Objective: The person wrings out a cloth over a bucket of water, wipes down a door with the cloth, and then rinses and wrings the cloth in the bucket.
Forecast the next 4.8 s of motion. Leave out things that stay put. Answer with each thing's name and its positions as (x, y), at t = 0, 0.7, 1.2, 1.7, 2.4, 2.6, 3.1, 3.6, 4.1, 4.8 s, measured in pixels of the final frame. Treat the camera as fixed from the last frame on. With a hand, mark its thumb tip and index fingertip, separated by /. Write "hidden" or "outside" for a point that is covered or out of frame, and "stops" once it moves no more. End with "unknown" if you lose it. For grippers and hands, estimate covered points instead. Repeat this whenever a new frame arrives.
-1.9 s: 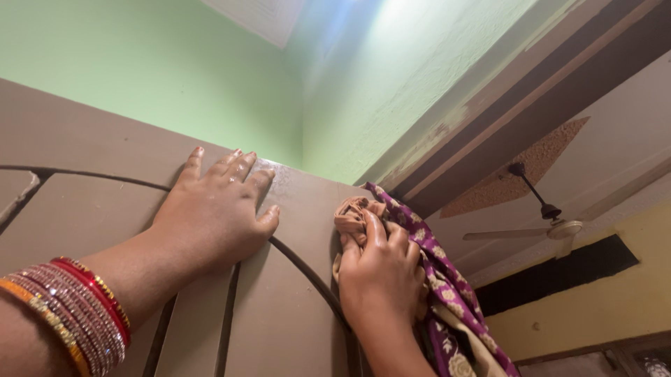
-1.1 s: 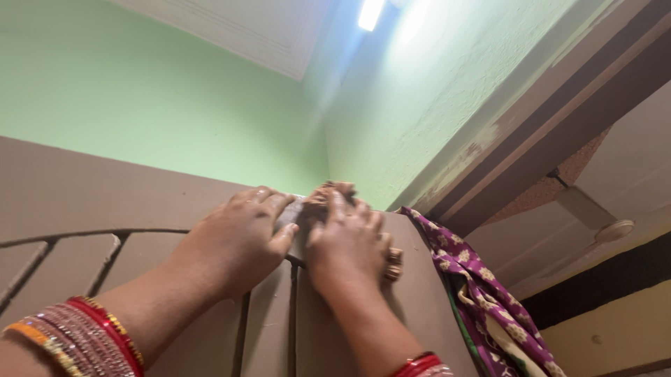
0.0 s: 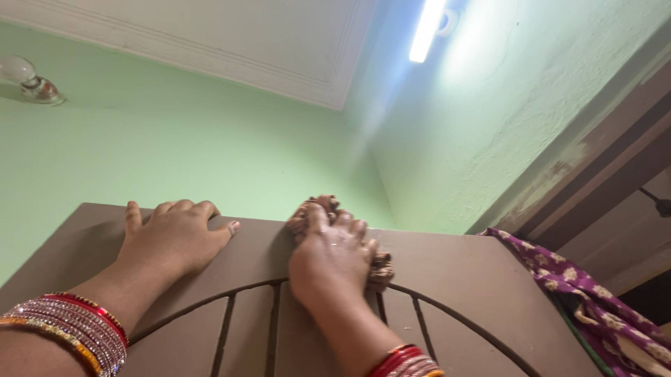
brown cloth: (333, 228) (348, 229) (280, 218) (290, 232) (187, 212) (254, 207) (206, 194) (160, 201) (131, 241) (197, 236)
left hand: (233, 224)/(214, 214) (216, 222)/(215, 207) (211, 213)/(218, 198) (138, 223)/(112, 185) (116, 211)/(68, 203) (119, 209)/(69, 194) (117, 212)/(73, 199) (69, 198)/(81, 204) (56, 185)/(82, 206) (46, 182)/(77, 207)
right hand: (312, 240)/(318, 205) (329, 235)/(336, 204) (257, 233)/(269, 193) (259, 232)/(281, 196) (163, 234)/(151, 182) (234, 218)/(224, 176) (136, 168)/(175, 175) (89, 183)/(111, 181) (66, 235)/(82, 194) (142, 227)/(170, 197)

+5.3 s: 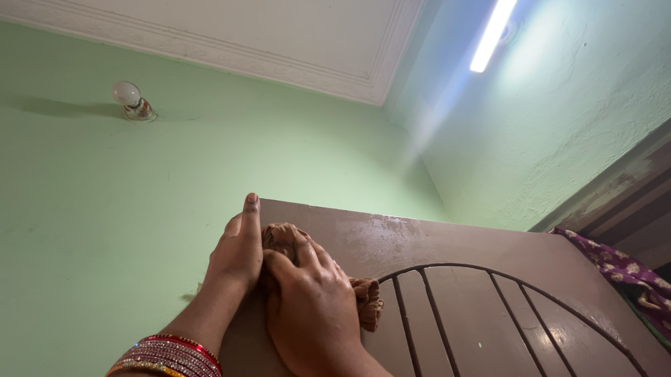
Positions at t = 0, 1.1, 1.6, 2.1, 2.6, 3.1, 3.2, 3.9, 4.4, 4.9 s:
brown cloth: (312, 267) (328, 241) (411, 243) (299, 266) (298, 245) (276, 279) (281, 259) (252, 282) (284, 238) (269, 334)
left hand: (251, 199)/(243, 215) (254, 231)/(236, 218) (256, 233)/(239, 232) (223, 259)/(242, 280) (225, 255)/(249, 276) (228, 266)/(251, 269) (220, 256)/(245, 270) (169, 253)/(230, 297) (202, 268)/(208, 312) (200, 272)/(224, 308)
right hand: (273, 278)/(268, 258) (299, 242)/(291, 217) (375, 227)/(377, 207) (270, 283)/(260, 257) (261, 254)/(259, 230) (243, 295)/(235, 268) (247, 268)/(242, 242) (214, 307)/(202, 284) (244, 247)/(240, 218) (223, 366)/(213, 347)

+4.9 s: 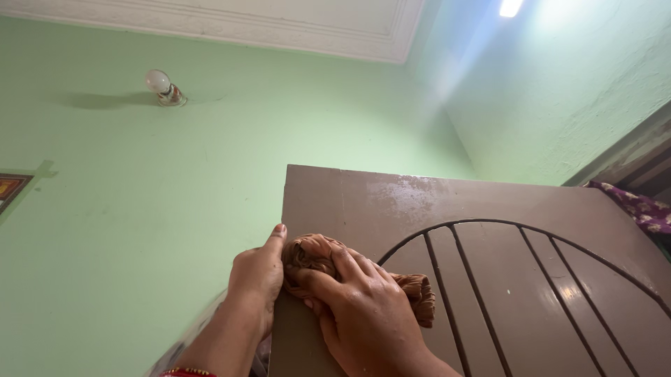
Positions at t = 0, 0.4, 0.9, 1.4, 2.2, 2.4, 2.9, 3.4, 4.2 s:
brown cloth: (346, 272) (403, 219) (362, 256) (450, 219) (425, 225) (474, 223) (486, 255) (444, 290) (436, 278)
left hand: (276, 227)/(297, 258) (277, 230)/(289, 271) (280, 232)/(279, 262) (309, 229)/(292, 275) (322, 245)/(278, 281) (319, 240)/(279, 275) (320, 256)/(267, 248) (420, 276)/(403, 240) (418, 291)/(403, 264)
right hand: (313, 296)/(302, 282) (365, 215)/(358, 197) (339, 275)/(322, 251) (412, 210)/(407, 190) (389, 223)/(384, 205) (435, 213)/(431, 196) (454, 251)/(445, 225) (431, 263)/(420, 257) (444, 261)/(443, 280)

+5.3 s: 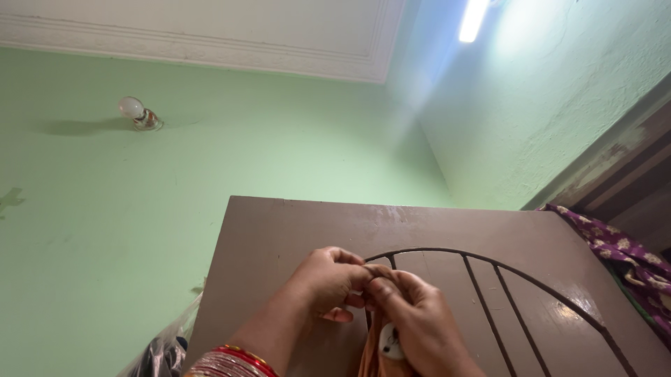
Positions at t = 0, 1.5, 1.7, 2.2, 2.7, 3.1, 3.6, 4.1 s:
brown cloth: (381, 330) (386, 324) (389, 320) (385, 358) (386, 335) (390, 341) (383, 372) (450, 328)
left hand: (370, 274)/(363, 267) (362, 235)/(318, 198) (362, 238)/(319, 199) (362, 241)/(319, 198) (360, 248)/(314, 200) (358, 248)/(314, 198) (360, 251)/(318, 202) (438, 289)/(415, 212)
right hand: (374, 283)/(367, 273) (362, 272)/(379, 267) (358, 250)/(373, 249) (374, 317)/(387, 320) (352, 258)/(371, 264) (360, 272)/(371, 273) (375, 359)/(390, 362) (411, 251)/(410, 255)

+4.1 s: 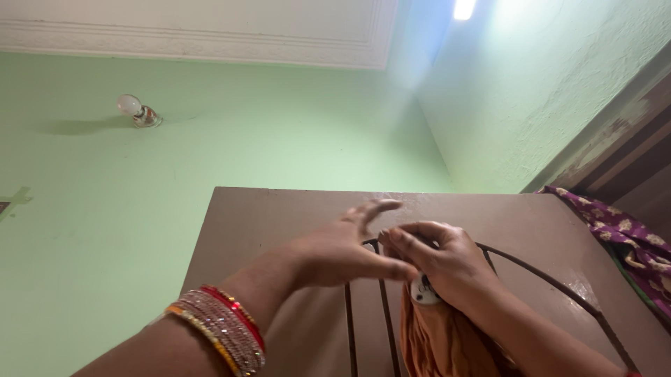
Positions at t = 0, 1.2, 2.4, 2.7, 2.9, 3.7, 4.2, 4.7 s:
brown cloth: (435, 319) (322, 308) outside (271, 364) (266, 374) (272, 302) (208, 348) (227, 328)
left hand: (416, 278)/(398, 201) (243, 258)/(189, 262) (240, 264)/(203, 300) (240, 267)/(206, 299) (239, 265)/(204, 297) (193, 257)/(190, 283) (153, 261)/(189, 291) (140, 270)/(178, 287)
right hand: (395, 241)/(395, 245) (335, 284)/(296, 236) outside (281, 329)/(249, 340) (265, 345)/(248, 345) (263, 247)/(253, 226) (200, 344)/(187, 308) (209, 289)/(180, 279)

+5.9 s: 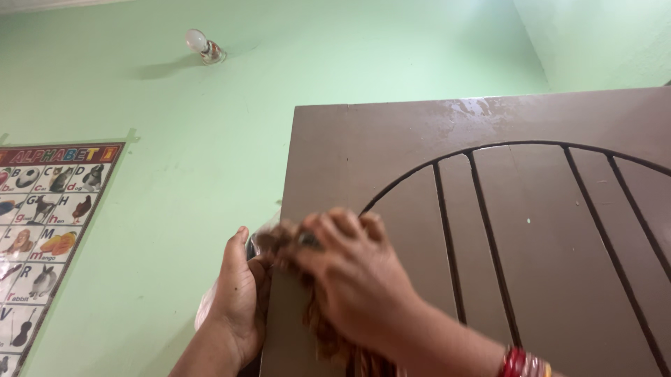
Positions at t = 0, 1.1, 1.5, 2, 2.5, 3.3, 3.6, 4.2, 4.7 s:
brown cloth: (320, 298) (333, 290) (328, 316) (322, 350) (350, 325) (363, 325) (401, 261) (432, 326) (473, 257)
left hand: (243, 232)/(297, 260) (233, 252)/(291, 262) (237, 250)/(290, 262) (241, 258)/(288, 266) (293, 279)/(272, 270) (318, 281)/(263, 258) (332, 277)/(262, 258) (339, 274)/(266, 257) (391, 275)/(326, 234)
right hand: (330, 270)/(301, 256) (330, 241)/(297, 226) (316, 274)/(290, 250) (315, 346)/(295, 325) (363, 282)/(323, 250) (372, 317)/(344, 262) (404, 219)/(369, 196) (442, 294)/(410, 252) (483, 217)/(457, 189)

